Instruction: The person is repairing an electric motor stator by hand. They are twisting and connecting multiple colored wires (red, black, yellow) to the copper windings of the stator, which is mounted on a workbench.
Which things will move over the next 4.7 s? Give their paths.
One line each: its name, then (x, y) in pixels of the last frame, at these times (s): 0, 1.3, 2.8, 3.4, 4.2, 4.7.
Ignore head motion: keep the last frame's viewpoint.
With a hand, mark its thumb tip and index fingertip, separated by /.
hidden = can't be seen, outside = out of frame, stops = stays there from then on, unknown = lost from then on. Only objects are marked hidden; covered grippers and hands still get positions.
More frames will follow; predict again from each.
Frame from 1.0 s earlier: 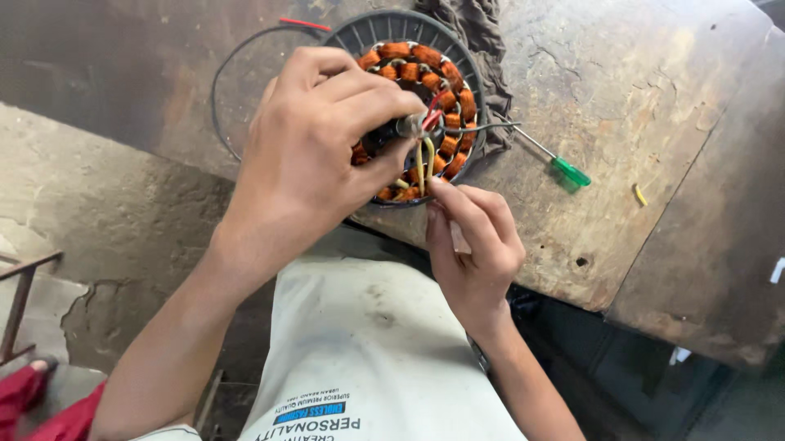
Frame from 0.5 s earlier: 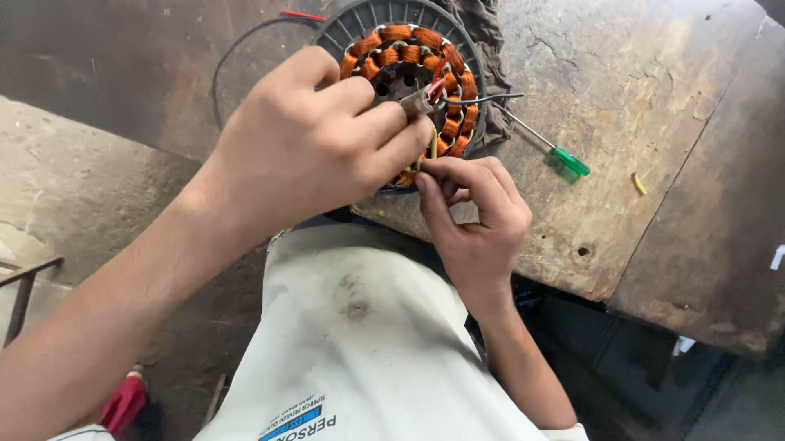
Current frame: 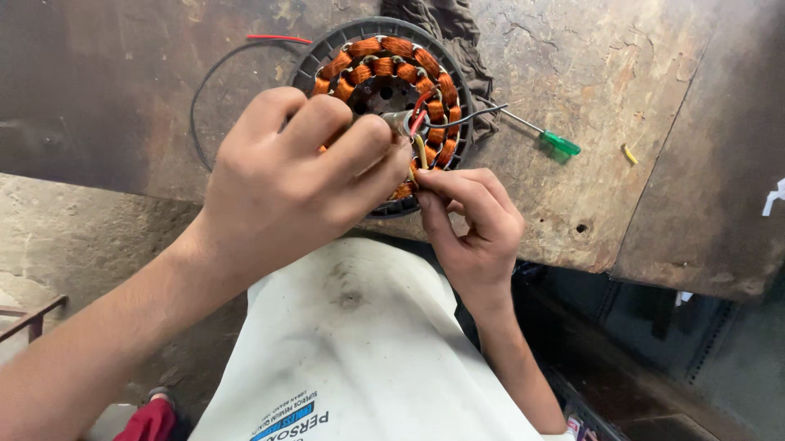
copper-wound motor stator with shaft and wires: (386, 116) (389, 133) (380, 138) (365, 138) (382, 146) (381, 148)
short yellow insulation sleeve: (629, 154) (629, 154) (629, 154) (644, 158) (526, 232) (419, 298)
left hand: (374, 160)/(391, 140) (379, 233)/(333, 60) (393, 204)/(392, 186) (353, 210)/(341, 184) (379, 324)/(382, 292) (349, 228)/(376, 201)
right hand: (422, 194)/(428, 177) (428, 205)/(474, 112) (592, 173)/(601, 160) (644, 160)/(651, 151) (385, 329)/(384, 299) (406, 293)/(413, 277)

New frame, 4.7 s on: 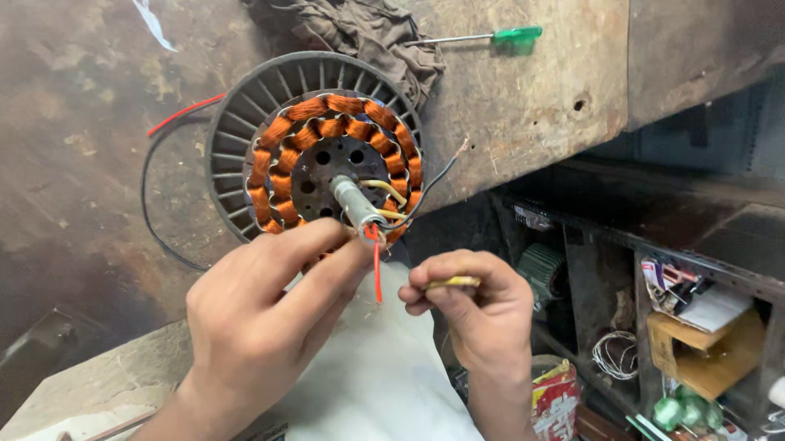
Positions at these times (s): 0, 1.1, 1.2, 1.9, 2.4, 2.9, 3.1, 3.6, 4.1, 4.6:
short yellow insulation sleeve: (454, 283) (483, 243) (484, 245) (472, 246) (449, 242) (424, 237) (420, 238) (414, 228) hidden hidden
left hand: (353, 280)/(362, 247) (391, 263)/(404, 227) (391, 263)/(407, 227) (391, 263)/(403, 235) (361, 258)/(371, 223) (361, 255)/(369, 233) (361, 252)/(350, 245) (335, 245)/(328, 260) (337, 231)/(334, 232) (348, 224)/(351, 206)
right hand: (439, 289)/(438, 270) (466, 249)/(472, 230) (467, 246)/(473, 235) (457, 248)/(468, 232) (434, 258)/(444, 237) (432, 245)/(437, 215) (430, 245)/(439, 219) (425, 237)/(441, 215) (405, 241)/(415, 214) (391, 226)/(399, 198)

